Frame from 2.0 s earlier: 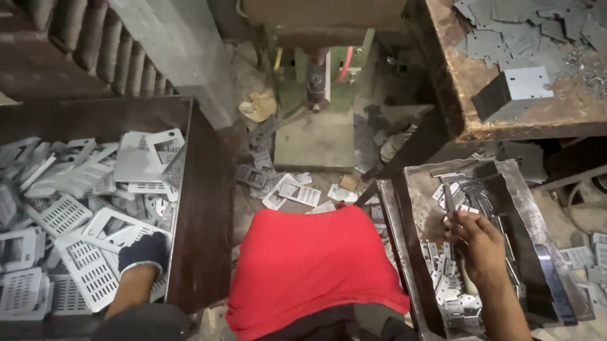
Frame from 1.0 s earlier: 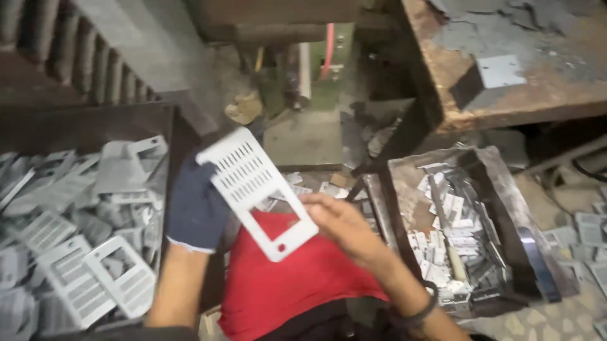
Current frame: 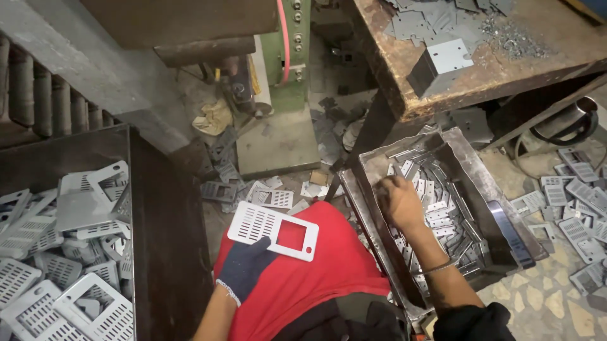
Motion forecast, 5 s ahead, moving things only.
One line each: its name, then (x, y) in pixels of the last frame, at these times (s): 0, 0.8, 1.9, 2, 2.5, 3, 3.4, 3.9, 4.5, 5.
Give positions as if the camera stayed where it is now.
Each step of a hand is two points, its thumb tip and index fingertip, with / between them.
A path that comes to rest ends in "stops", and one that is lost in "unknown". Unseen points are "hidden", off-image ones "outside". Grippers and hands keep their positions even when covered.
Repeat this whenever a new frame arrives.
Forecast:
grey slotted metal panel with square window: (273, 231) (273, 233) (272, 233) (271, 234) (272, 233) (271, 234) (267, 204) (253, 196) (258, 189) (244, 167)
small metal hinge: hidden hidden hidden hidden hidden hidden (354, 178) (269, 206) (271, 210) (263, 187)
left hand: (267, 240)/(267, 227) (269, 248)/(269, 233) (270, 255)/(270, 242) (265, 250)/(266, 237) (268, 253)/(269, 240) (266, 248)/(267, 236) (257, 223)/(257, 206) (240, 212)/(246, 196) (244, 204)/(248, 191) (222, 185)/(226, 173)
right hand: (382, 192)/(382, 177) (519, 206)/(525, 205) (476, 201)/(481, 198) (456, 203)/(462, 198) (453, 212)/(459, 204) (451, 202)/(453, 200) (356, 198)/(353, 195) (287, 215)/(279, 210) (277, 229)/(279, 219) (292, 200)/(287, 199)

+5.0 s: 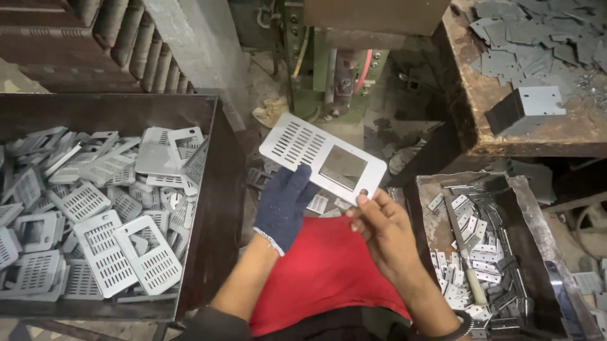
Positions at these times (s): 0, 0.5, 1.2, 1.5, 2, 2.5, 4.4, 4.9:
grey slotted metal panel with square window: (323, 159) (324, 154) (316, 156) (322, 151) (322, 151) (324, 149) (343, 72) (344, 71)
left hand: (301, 171)/(305, 161) (304, 170)/(311, 158) (314, 173)/(313, 160) (308, 166)/(310, 151) (313, 168)/(311, 149) (309, 164)/(310, 147) (314, 89)/(321, 78) (304, 75)/(307, 43)
right hand: (362, 200)/(356, 198) (365, 202)/(358, 192) (361, 200)/(354, 185) (369, 196)/(362, 181) (369, 197)/(362, 176) (377, 191)/(368, 171) (384, 94)/(385, 91) (385, 101)/(386, 102)

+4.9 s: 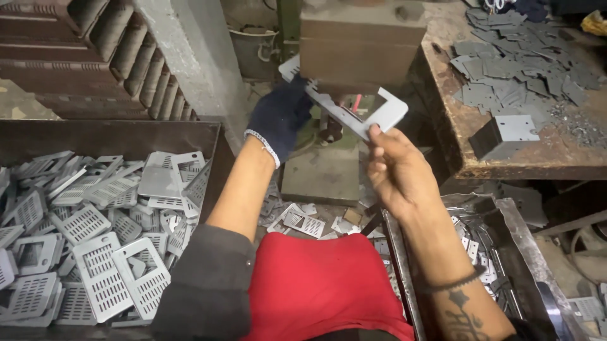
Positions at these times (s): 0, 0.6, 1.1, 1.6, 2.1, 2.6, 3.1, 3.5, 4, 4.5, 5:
grey slotted metal panel with square window: (341, 102) (354, 111) (337, 98) (339, 101) (293, 253) (291, 246) (338, 183) (348, 194) (345, 194) (347, 190) (352, 185)
small metal hinge: hidden (356, 120) hidden hidden hidden hidden (320, 193) (325, 200) (321, 197) (324, 193) (327, 187)
small grey notched square plate: (517, 128) (517, 128) (517, 128) (517, 128) (524, 127) (455, 126) (340, 198) (343, 210) (337, 208) (340, 205) (343, 201)
left hand: (305, 105)/(307, 77) (313, 119)/(317, 109) (305, 95)/(301, 64) (309, 96)/(304, 66) (286, 225)/(295, 221) (274, 278)/(275, 271) (314, 210)/(329, 199) (319, 216)/(330, 206) (310, 213)/(319, 204) (311, 209)/(321, 200) (315, 205)/(326, 194)
right hand: (378, 129)/(380, 130) (390, 149)/(390, 147) (363, 126)/(366, 127) (446, 147)/(450, 146) (502, 137)/(550, 131) (444, 148)/(477, 125) (348, 211)/(369, 167) (370, 200)/(371, 192) (362, 205)/(364, 197) (366, 203)/(366, 196) (371, 197)/(373, 186)

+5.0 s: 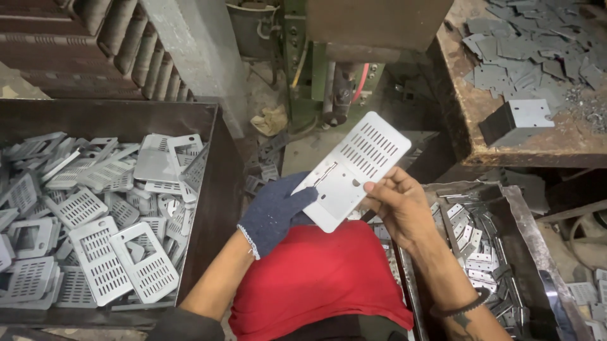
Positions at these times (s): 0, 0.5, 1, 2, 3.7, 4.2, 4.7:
grey slotted metal panel with square window: (351, 170) (371, 152) (361, 98) (370, 100) (430, 149) hidden hidden
grey slotted metal panel with square window: (101, 261) (101, 261) (101, 261) (101, 261) (101, 261) (60, 255) (48, 201)
small metal hinge: (325, 173) (339, 156) (329, 92) hidden (426, 152) hidden hidden
small grey notched square plate: (341, 188) (354, 176) (346, 108) (356, 106) (411, 164) hidden hidden
left hand: (313, 192)/(324, 180) (322, 177)/(333, 158) (314, 108)/(321, 102) (320, 99)/(326, 93) (121, 209)/(86, 215) (115, 241)/(100, 245) (152, 201)/(154, 182)
right hand: (371, 183)/(373, 172) (390, 173)/(392, 148) (387, 101)/(388, 92) (394, 90)/(396, 83) (460, 162)/(452, 141) unknown

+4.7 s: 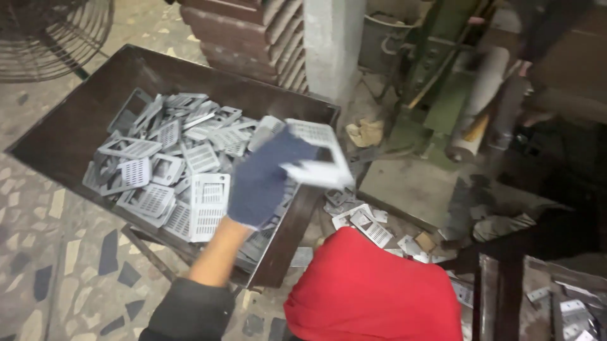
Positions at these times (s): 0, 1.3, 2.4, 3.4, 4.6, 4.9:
grey slotted metal panel with square window: (318, 154) (477, 246) (452, 262) (442, 248) (430, 253) (427, 253)
small metal hinge: hidden hidden hidden (570, 274) (439, 267) (413, 266)
left hand: (292, 170)/(305, 155) (401, 234)/(405, 220) (380, 249)/(383, 239) (383, 242)/(386, 232) (392, 258)/(393, 244) (391, 258)/(393, 247)

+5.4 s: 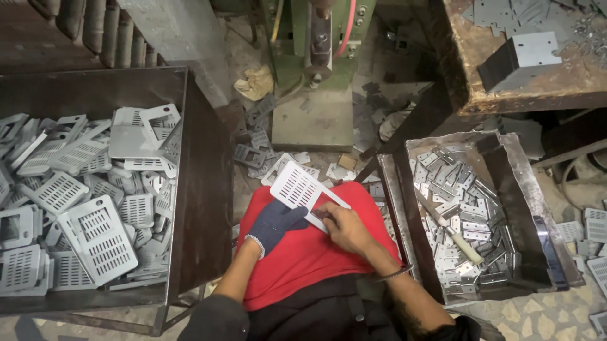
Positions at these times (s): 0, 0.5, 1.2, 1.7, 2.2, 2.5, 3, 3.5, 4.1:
grey slotted metal panel with square window: (308, 196) (299, 176) (297, 123) (287, 106) (285, 102) (285, 97) (294, 9) (292, 20) (306, 22)
small metal hinge: (321, 214) (315, 188) (324, 141) (319, 125) (319, 123) (319, 118) (325, 22) (328, 27) (331, 33)
left hand: (301, 210)/(304, 200) (289, 190)/(294, 180) (278, 145)/(281, 125) (269, 134)/(277, 123) (269, 132)/(275, 119) (266, 126)/(274, 114) (272, 30)/(277, 20) (271, 35)/(269, 25) (269, 64)/(268, 22)
right hand: (326, 220)/(318, 211) (338, 194)/(347, 180) (362, 158)/(356, 153) (361, 139)/(355, 135) (362, 136)/(355, 129) (363, 129)/(358, 125) (377, 27)/(376, 30) (372, 31)/(375, 37) (386, 35)/(382, 41)

